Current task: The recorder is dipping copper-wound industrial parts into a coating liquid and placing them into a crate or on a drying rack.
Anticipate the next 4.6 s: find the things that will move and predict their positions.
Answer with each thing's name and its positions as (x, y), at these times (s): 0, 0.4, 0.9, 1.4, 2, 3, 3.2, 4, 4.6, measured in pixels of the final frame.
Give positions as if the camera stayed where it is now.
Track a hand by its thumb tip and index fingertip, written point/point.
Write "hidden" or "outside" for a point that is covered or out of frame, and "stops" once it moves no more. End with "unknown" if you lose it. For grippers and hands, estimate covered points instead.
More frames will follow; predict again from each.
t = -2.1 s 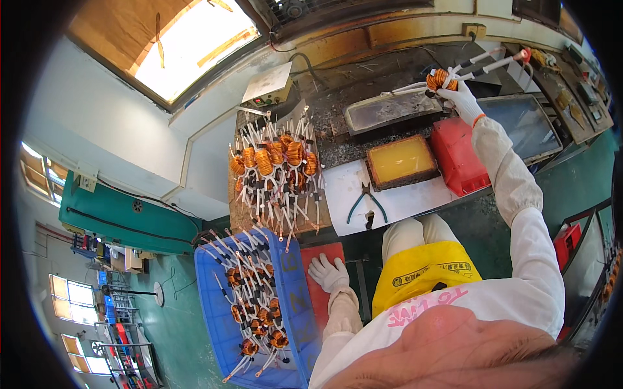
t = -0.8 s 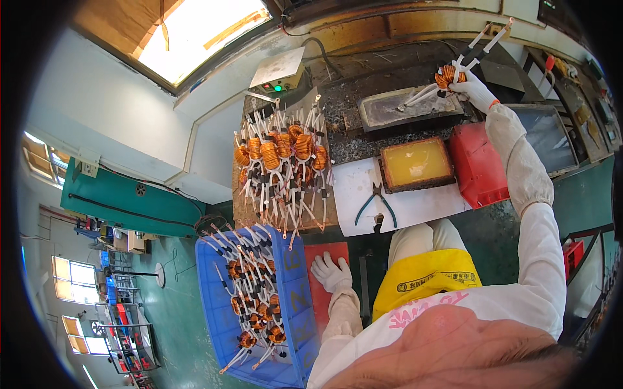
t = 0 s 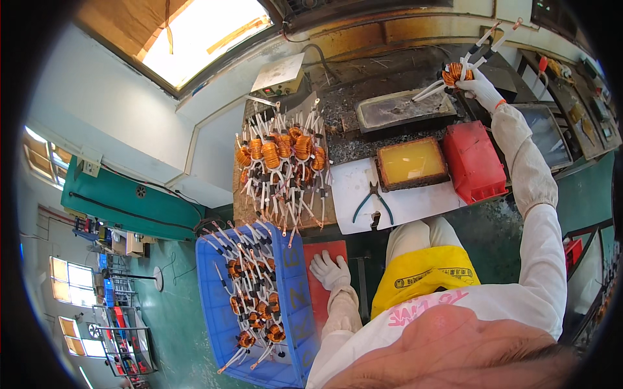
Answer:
copper-wound toroidal coil with white leads: (457, 75) (489, 90) (513, 137) (496, 171) (507, 201) (510, 213) (511, 217) (517, 224) (507, 221)
left hand: (339, 258)/(325, 252) (337, 258)/(324, 253) (428, 242)/(428, 234) (494, 193)/(495, 187) (502, 213)/(500, 204) (506, 232)/(500, 219) (506, 234)/(500, 221) (503, 239)/(495, 226) (503, 241)/(498, 234)
right hand: (457, 82)/(457, 66) (486, 96)/(490, 88) (520, 135)/(511, 133) (520, 185)/(519, 173) (531, 225)/(525, 219) (550, 221)/(562, 205) (543, 221)/(553, 201) (538, 226)/(547, 204) (539, 229)/(542, 219)

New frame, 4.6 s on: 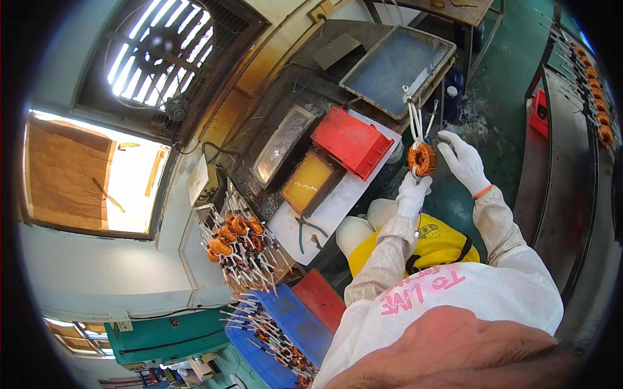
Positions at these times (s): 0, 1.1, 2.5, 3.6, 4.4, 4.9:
copper-wound toroidal coil with white leads: (422, 159) (423, 149) (410, 127) (363, 133) (350, 134) (350, 129)
left hand: (430, 178)/(423, 175) (430, 168)/(438, 167) (410, 135)/(424, 138) (367, 155)/(348, 141) (353, 154)/(335, 141) (355, 133)/(334, 123)
right hand: (443, 145)/(442, 132) (439, 145)/(417, 150) (404, 120)/(410, 113) (367, 114)/(363, 118) (363, 121)/(368, 130) (360, 124)/(366, 132)

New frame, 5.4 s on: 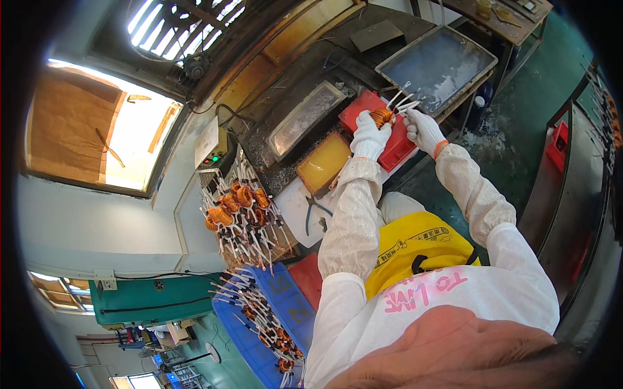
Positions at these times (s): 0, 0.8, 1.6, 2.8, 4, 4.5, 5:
copper-wound toroidal coil with white leads: (382, 119) (388, 119) (387, 120) (375, 126) (372, 120) stops
left hand: (388, 126)/(366, 114) (393, 130)/(374, 116) (390, 146)/(371, 109) (337, 182)/(318, 174) (352, 162)/(333, 149) (331, 169)/(333, 160) (316, 191)/(308, 180)
right hand: (409, 107)/(407, 114) (401, 107)/(398, 115) (389, 130)/(393, 136) (366, 125)/(371, 120) (365, 116)/(368, 113) stops

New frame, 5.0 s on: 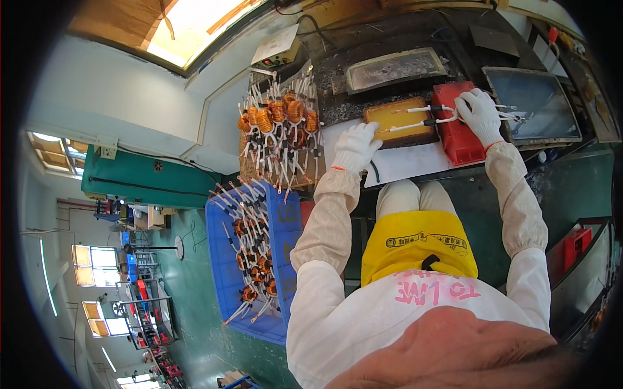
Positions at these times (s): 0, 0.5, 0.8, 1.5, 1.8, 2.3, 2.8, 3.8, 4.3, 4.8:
copper-wound toroidal coil with white leads: (466, 110) (467, 111) (468, 110) (470, 111) (470, 111) (475, 110) (480, 111) (476, 118) (466, 115) (467, 113)
copper-wound toroidal coil with white leads: (264, 120) (264, 120) (264, 120) (261, 117) (247, 113) (321, 90) (454, 78) (472, 99) (463, 99) (458, 97)
left hand: (378, 142)/(375, 127) (388, 145)/(381, 131) (319, 125)/(306, 117) (273, 118)/(254, 124) (256, 112)/(249, 115) (328, 105)/(316, 86) (454, 94)/(440, 73) (469, 117)/(460, 81) (460, 132)/(455, 90) (398, 136)/(398, 127)
right hand: (459, 104)/(462, 102) (461, 102)/(463, 101) (463, 102)/(465, 101) (465, 105)/(466, 102) (464, 106)/(466, 100) (412, 119)/(408, 94) (490, 123)/(495, 100) (474, 138)/(483, 107) (472, 125)/(456, 82) (469, 123)/(457, 86)

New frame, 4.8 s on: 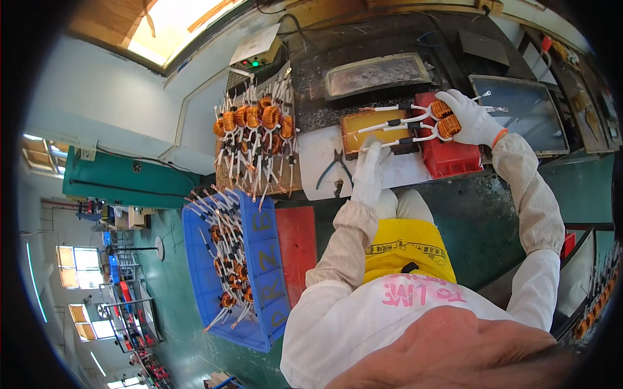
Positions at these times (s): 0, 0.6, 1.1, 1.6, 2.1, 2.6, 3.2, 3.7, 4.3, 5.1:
copper-wound toroidal coil with white leads: (440, 110) (442, 109) (440, 109) (440, 107) (438, 108) (433, 108) (429, 109) (429, 109) (443, 108) (447, 97)
left hand: (375, 147)/(375, 137) (425, 119)/(401, 86) (432, 142)/(435, 128) (427, 121)/(426, 115) (428, 121)/(427, 116) (428, 122)/(424, 120) (426, 129)/(423, 119) (426, 127)/(423, 120) (432, 116)/(432, 112) (430, 99)/(446, 93)
right hand: (450, 135)/(440, 96) (450, 134)/(440, 96) (450, 134)/(440, 95) (454, 133)/(441, 94) (453, 131)/(439, 94) (453, 129)/(434, 95) (444, 129)/(430, 96) (446, 128)/(429, 96) (454, 133)/(447, 96) (443, 109)/(444, 79)

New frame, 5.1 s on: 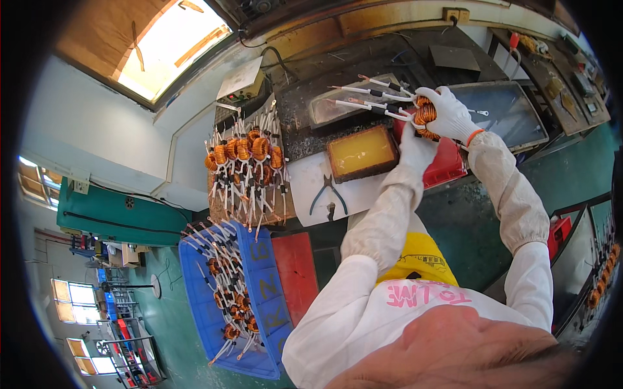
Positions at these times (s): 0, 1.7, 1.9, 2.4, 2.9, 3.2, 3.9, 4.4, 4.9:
copper-wound toroidal coil with white leads: (427, 129) (409, 119) (410, 117) (405, 114) (404, 113) (404, 112) hidden hidden hidden
copper-wound toroidal coil with white leads: (424, 111) (405, 107) (406, 107) (402, 106) (401, 106) (401, 104) hidden hidden hidden
right hand: (422, 123)/(420, 94) (405, 112)/(409, 90) (405, 111)/(411, 91) (403, 109)/(409, 91) (403, 107)/(409, 90) (404, 106)/(410, 89) (403, 104)/(407, 90) (405, 105)/(408, 91) (405, 100)/(407, 92)

